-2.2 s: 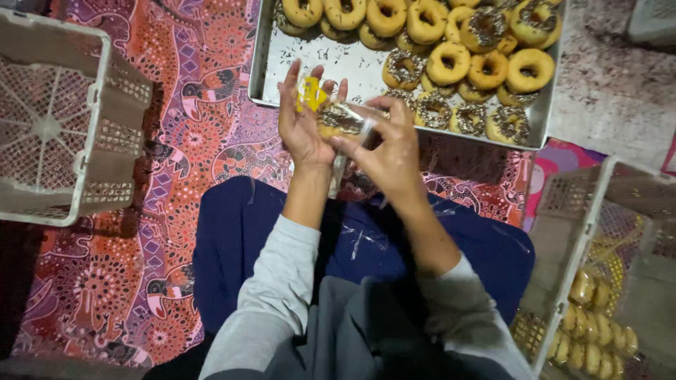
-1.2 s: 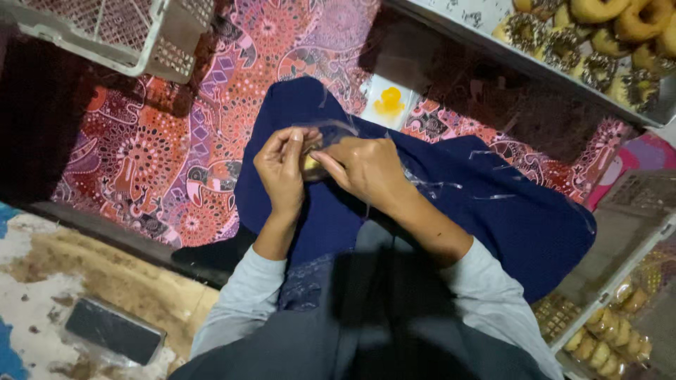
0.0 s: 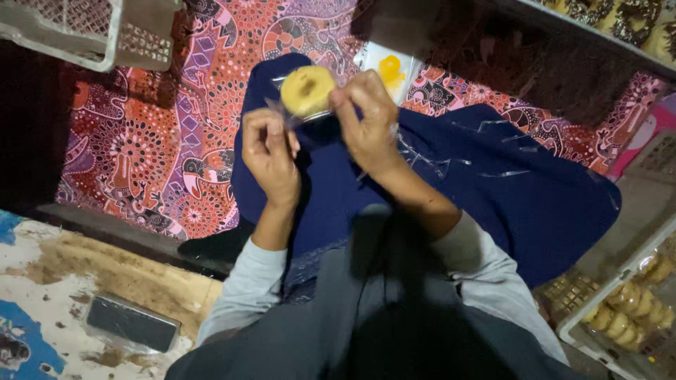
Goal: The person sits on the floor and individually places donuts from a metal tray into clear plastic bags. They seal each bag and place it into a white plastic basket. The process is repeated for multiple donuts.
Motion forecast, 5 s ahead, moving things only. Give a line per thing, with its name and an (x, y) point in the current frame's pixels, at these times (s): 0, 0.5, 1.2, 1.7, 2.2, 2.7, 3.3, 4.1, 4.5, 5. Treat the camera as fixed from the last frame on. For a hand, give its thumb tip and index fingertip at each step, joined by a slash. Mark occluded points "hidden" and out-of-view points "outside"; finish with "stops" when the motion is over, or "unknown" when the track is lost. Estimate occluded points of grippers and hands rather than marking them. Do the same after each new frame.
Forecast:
sprinkled donut: (307, 92) (422, 88) (464, 93) stops
sprinkled donut: hidden hidden hidden hidden hidden outside hidden (345, 159) (271, 173) (270, 153)
clear plastic bag with yellow logo: (304, 95) (420, 88) (464, 93) stops
clear plastic bag with yellow logo: (388, 72) (390, 72) (428, 43) outside outside outside outside (337, 87) (288, 146) (285, 140)
left hand: (275, 122)/(281, 129) (383, 60)/(379, 41) (422, 57)/(415, 20) (449, 38)/(457, 13) outside outside outside (363, 114)/(352, 89) (283, 114)/(289, 114) (291, 113)/(293, 104)
right hand: (338, 98)/(342, 104) (436, 73)/(434, 67) (437, 60)/(436, 50) (452, 36)/(461, 1) outside outside outside (365, 94)/(363, 47) (308, 137)/(310, 133) (303, 103)/(288, 71)

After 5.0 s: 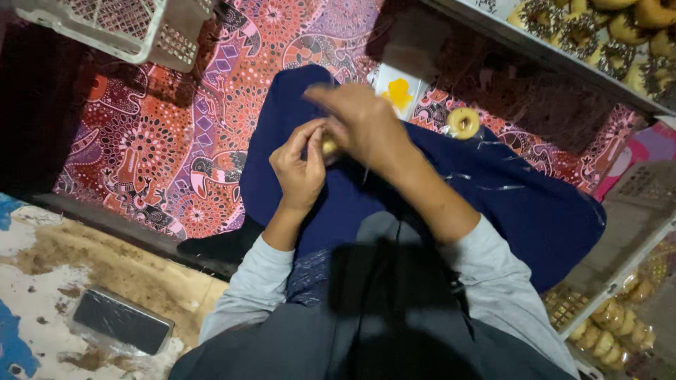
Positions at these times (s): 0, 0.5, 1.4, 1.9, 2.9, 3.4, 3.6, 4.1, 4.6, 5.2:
sprinkled donut: (330, 146) (333, 159) (458, 124) (462, 133) stops
sprinkled donut: hidden hidden hidden hidden hidden hidden (542, 47) (460, 41) (360, 31) (346, 38)
clear plastic bag with yellow logo: (330, 142) (329, 150) (454, 126) (462, 133) stops
clear plastic bag with yellow logo: (398, 93) (398, 93) (412, 97) (410, 88) (503, 31) (468, 18) (443, 8) (481, 22) (373, 26) (347, 27)
left hand: (314, 130)/(316, 123) (287, 131)/(291, 118) (406, 101)/(406, 89) (399, 94)/(407, 80) (454, 72)/(447, 42) outside (379, 4)/outside (470, 70)/(486, 55) (346, 57)/(343, 61) (345, 51)/(336, 44)
right hand: (328, 121)/(319, 90) (339, 150)/(334, 132) (464, 125)/(458, 126) (433, 80)/(443, 88) (444, 92)/(454, 66) outside (539, 70)/(578, 28) (459, 75)/(496, 43) (432, 62)/(426, 63) (345, 33)/(366, 33)

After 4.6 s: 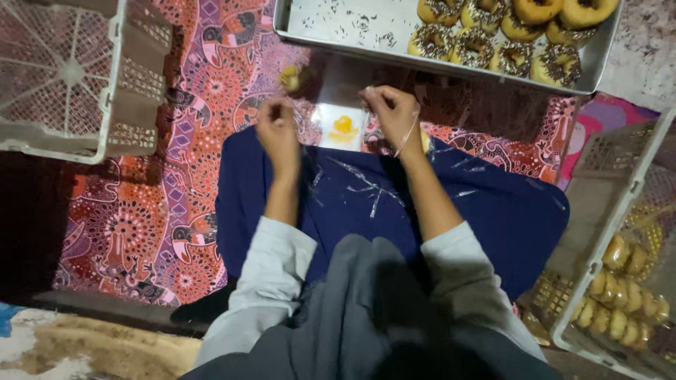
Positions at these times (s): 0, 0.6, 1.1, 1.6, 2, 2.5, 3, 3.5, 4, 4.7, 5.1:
sprinkled donut: (424, 140) (424, 140) (424, 140) (424, 140) (424, 140) (424, 140) (424, 140) (424, 140) (413, 142) (519, 179) (639, 275)
sprinkled donut: (297, 80) (296, 83) (271, 132) (272, 201) (273, 189) (291, 186) (278, 173) (335, 180) (412, 137) (520, 175) (651, 283)
clear plastic bag with yellow logo: (424, 140) (424, 140) (424, 140) (424, 140) (424, 140) (424, 140) (424, 140) (424, 140) (413, 142) (519, 179) (639, 275)
clear plastic bag with yellow logo: (297, 80) (296, 83) (270, 128) (271, 189) (272, 187) (286, 179) (275, 171) (334, 180) (412, 135) (518, 174) (651, 283)
left hand: (290, 105)/(289, 109) (299, 93)/(291, 87) (251, 128)/(262, 123) (250, 163)/(259, 162) (262, 170)/(266, 161) (263, 187)/(246, 175) (249, 181)/(260, 181) (317, 195)/(316, 196) (402, 138)/(397, 138) (480, 168)/(477, 165) (409, 174)/(405, 169)
right hand: (368, 94)/(364, 95) (291, 80)/(312, 75) (279, 132)/(284, 101) (275, 186)/(289, 188) (264, 180)/(242, 157) (297, 189)/(295, 166) (297, 158)/(302, 162) (341, 179)/(346, 168) (415, 131)/(435, 122) (522, 186)/(516, 172) (638, 274)/outside

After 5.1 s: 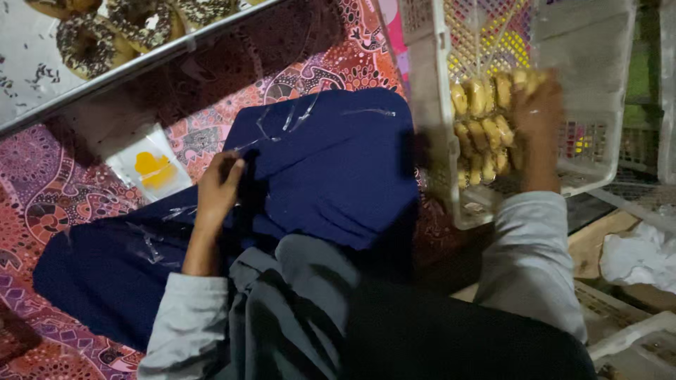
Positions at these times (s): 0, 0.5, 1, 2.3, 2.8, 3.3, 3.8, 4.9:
sprinkled donut: hidden hidden hidden hidden hidden (14, 234) outside (14, 306)
clear plastic bag with yellow logo: (151, 166) (151, 166) (164, 154) (25, 189) outside outside outside outside
left hand: (240, 164)/(236, 159) (240, 170)/(235, 162) (153, 150)/(142, 150) (2, 180)/outside outside outside outside (93, 292)/(55, 295)
right hand: (521, 84)/(562, 64) (453, 86)/(464, 68) (450, 51)/(450, 39) (86, 169)/(83, 157) outside (70, 233)/(14, 192) (52, 238)/(3, 209) (80, 269)/(26, 258)

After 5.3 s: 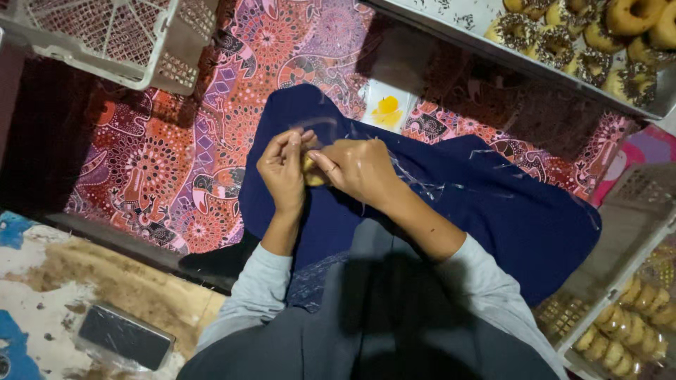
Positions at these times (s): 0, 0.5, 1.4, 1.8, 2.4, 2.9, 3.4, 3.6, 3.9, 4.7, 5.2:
sprinkled donut: (314, 169) (314, 157) (307, 132) (366, 122) (416, 121) (453, 120) stops
darker sprinkled donut: (636, 11) (636, 11) hidden hidden hidden hidden hidden hidden hidden (562, 52) (469, 78)
clear plastic bag with yellow logo: (316, 156) (313, 149) (306, 129) (365, 122) (415, 121) (453, 120) stops
clear plastic bag with yellow logo: (388, 108) (388, 108) (388, 108) (388, 108) (387, 109) (386, 98) (390, 77) (414, 71) (428, 56) (411, 32) (427, 59)
left hand: (295, 135)/(300, 130) (295, 139)/(298, 129) (276, 137)/(280, 143) (350, 134)/(348, 132) (380, 97)/(382, 86) (378, 95)/(381, 83) (390, 71)/(385, 42) (394, 61)/(394, 51) (418, 71)/(406, 44) (385, 14)/(400, 11) (377, 10)/outside
right hand: (314, 155)/(319, 154) (355, 121)/(356, 110) (324, 118)/(331, 124) (373, 119)/(385, 105) (440, 93)/(452, 100) (415, 77)/(424, 86) (410, 76)/(411, 69) (431, 76)/(436, 56) (424, 92)/(430, 70) (521, 93)/(551, 47) (441, 103)/(462, 67)

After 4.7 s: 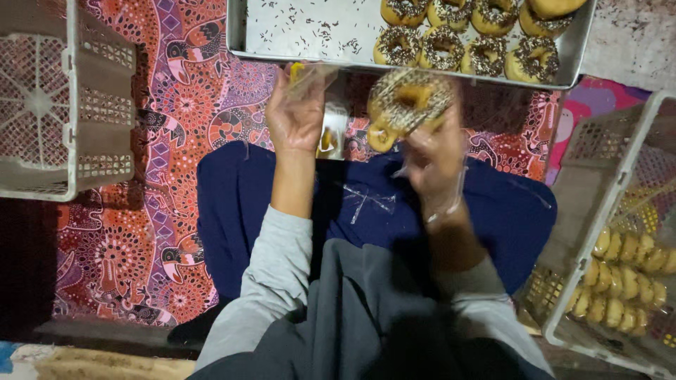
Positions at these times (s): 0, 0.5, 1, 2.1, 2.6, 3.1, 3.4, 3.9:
darker sprinkled donut: (410, 100) (338, 130) (307, 125) (267, 234) (276, 226) (241, 203) (289, 191) (391, 142)
clear plastic bag with yellow logo: (312, 80) (315, 117) (296, 119) (262, 235) (269, 219) (237, 205) (286, 192) (389, 142)
clear plastic bag with yellow logo: hidden hidden (310, 165) (310, 165) (310, 165) (310, 165) (310, 165) (331, 140)
left hand: (278, 74)/(291, 68) (251, 89)/(255, 58) (323, 167)/(293, 154) (250, 217)/(250, 207) (229, 229)/(207, 217) (219, 229)/(227, 233) (274, 208)/(272, 212) (320, 135)/(321, 123)
right hand: (413, 123)/(431, 71) (333, 160)/(342, 121) (308, 153)/(317, 110) (247, 221)/(228, 207) (273, 223)/(266, 204) (266, 202)/(273, 204) (308, 183)/(314, 170) (381, 128)/(398, 118)

